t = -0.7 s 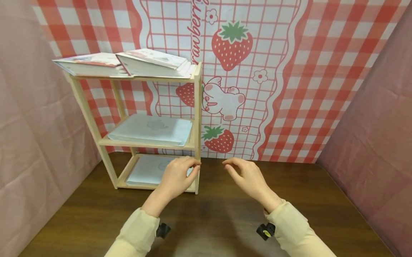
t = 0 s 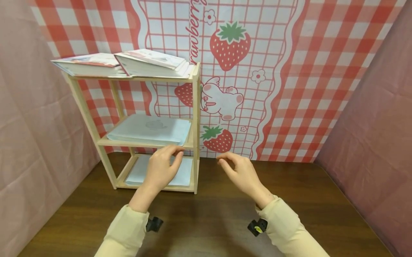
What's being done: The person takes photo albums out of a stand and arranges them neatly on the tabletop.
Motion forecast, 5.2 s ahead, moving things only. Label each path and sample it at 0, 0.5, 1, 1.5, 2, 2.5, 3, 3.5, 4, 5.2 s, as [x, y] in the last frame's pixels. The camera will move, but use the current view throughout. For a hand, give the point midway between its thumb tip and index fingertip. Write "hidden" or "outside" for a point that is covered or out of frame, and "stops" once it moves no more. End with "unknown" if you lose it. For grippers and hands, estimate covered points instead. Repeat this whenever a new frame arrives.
left hand: [189, 152] [181, 144] [169, 134] [159, 125] [152, 116] [142, 102] [138, 94] [132, 80] [132, 73] [133, 67]
right hand: [222, 159] [216, 150] [207, 146] [205, 135] [204, 125] [203, 117] [205, 104] [199, 90] [189, 84] [185, 85]

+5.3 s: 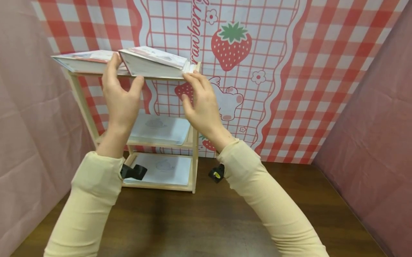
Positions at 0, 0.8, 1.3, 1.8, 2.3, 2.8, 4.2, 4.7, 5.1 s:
left hand: [134, 65] [135, 65] [134, 65] [128, 59] [129, 61] [120, 64] [126, 74] [127, 79] [131, 81]
right hand: [187, 84] [191, 85] [191, 86] [192, 85] [193, 86] [192, 89] [192, 93] [191, 94] [196, 95]

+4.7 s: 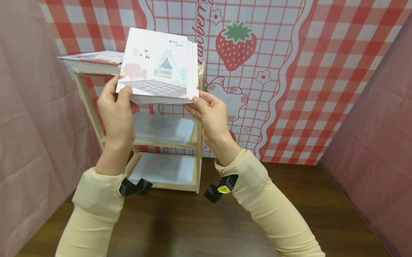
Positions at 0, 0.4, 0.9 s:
white photo album with nursery illustration: [159, 65] [164, 62] [175, 65]
left hand: [132, 79] [136, 82] [148, 87]
right hand: [195, 94] [200, 95] [211, 101]

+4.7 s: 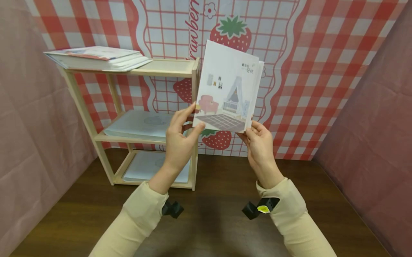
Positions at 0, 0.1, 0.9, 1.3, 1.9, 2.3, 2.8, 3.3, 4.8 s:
white photo album with nursery illustration: [228, 88] [228, 90] [228, 101] [230, 106] [231, 112] [232, 117] [231, 124] [230, 131] [229, 146]
left hand: [204, 114] [204, 115] [207, 123] [210, 126] [211, 130] [212, 135] [211, 139] [211, 145] [212, 156]
right hand: [248, 122] [248, 123] [250, 130] [252, 134] [252, 138] [253, 141] [253, 147] [252, 154] [251, 165]

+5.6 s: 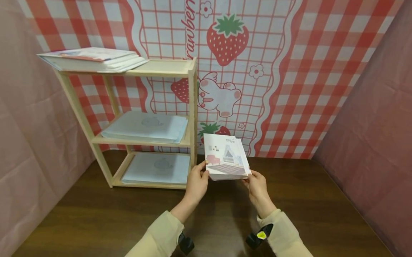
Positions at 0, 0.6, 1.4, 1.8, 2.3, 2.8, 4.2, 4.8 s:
white photo album with nursery illustration: [226, 156] [224, 162] [221, 168] [221, 169] [221, 172] [220, 172] stops
left hand: [210, 165] [210, 169] [208, 172] [209, 174] [209, 176] [208, 179] [207, 186] [206, 186]
right hand: [250, 172] [248, 176] [245, 182] [245, 184] [245, 185] stops

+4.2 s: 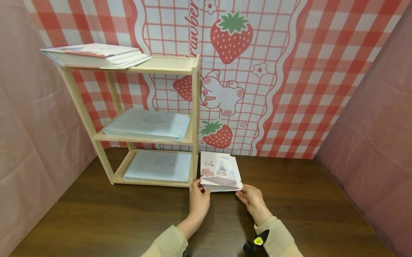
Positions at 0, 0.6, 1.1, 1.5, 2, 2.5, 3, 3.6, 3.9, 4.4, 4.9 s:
left hand: [208, 184] [207, 185] [208, 185] [209, 185] [210, 185] [213, 185] [215, 179] [208, 173] [201, 169] [191, 163] [180, 160]
right hand: [245, 186] [244, 185] [245, 186] [246, 185] [242, 183] [241, 180] [240, 175] [235, 169] [231, 165] [221, 161] [217, 161]

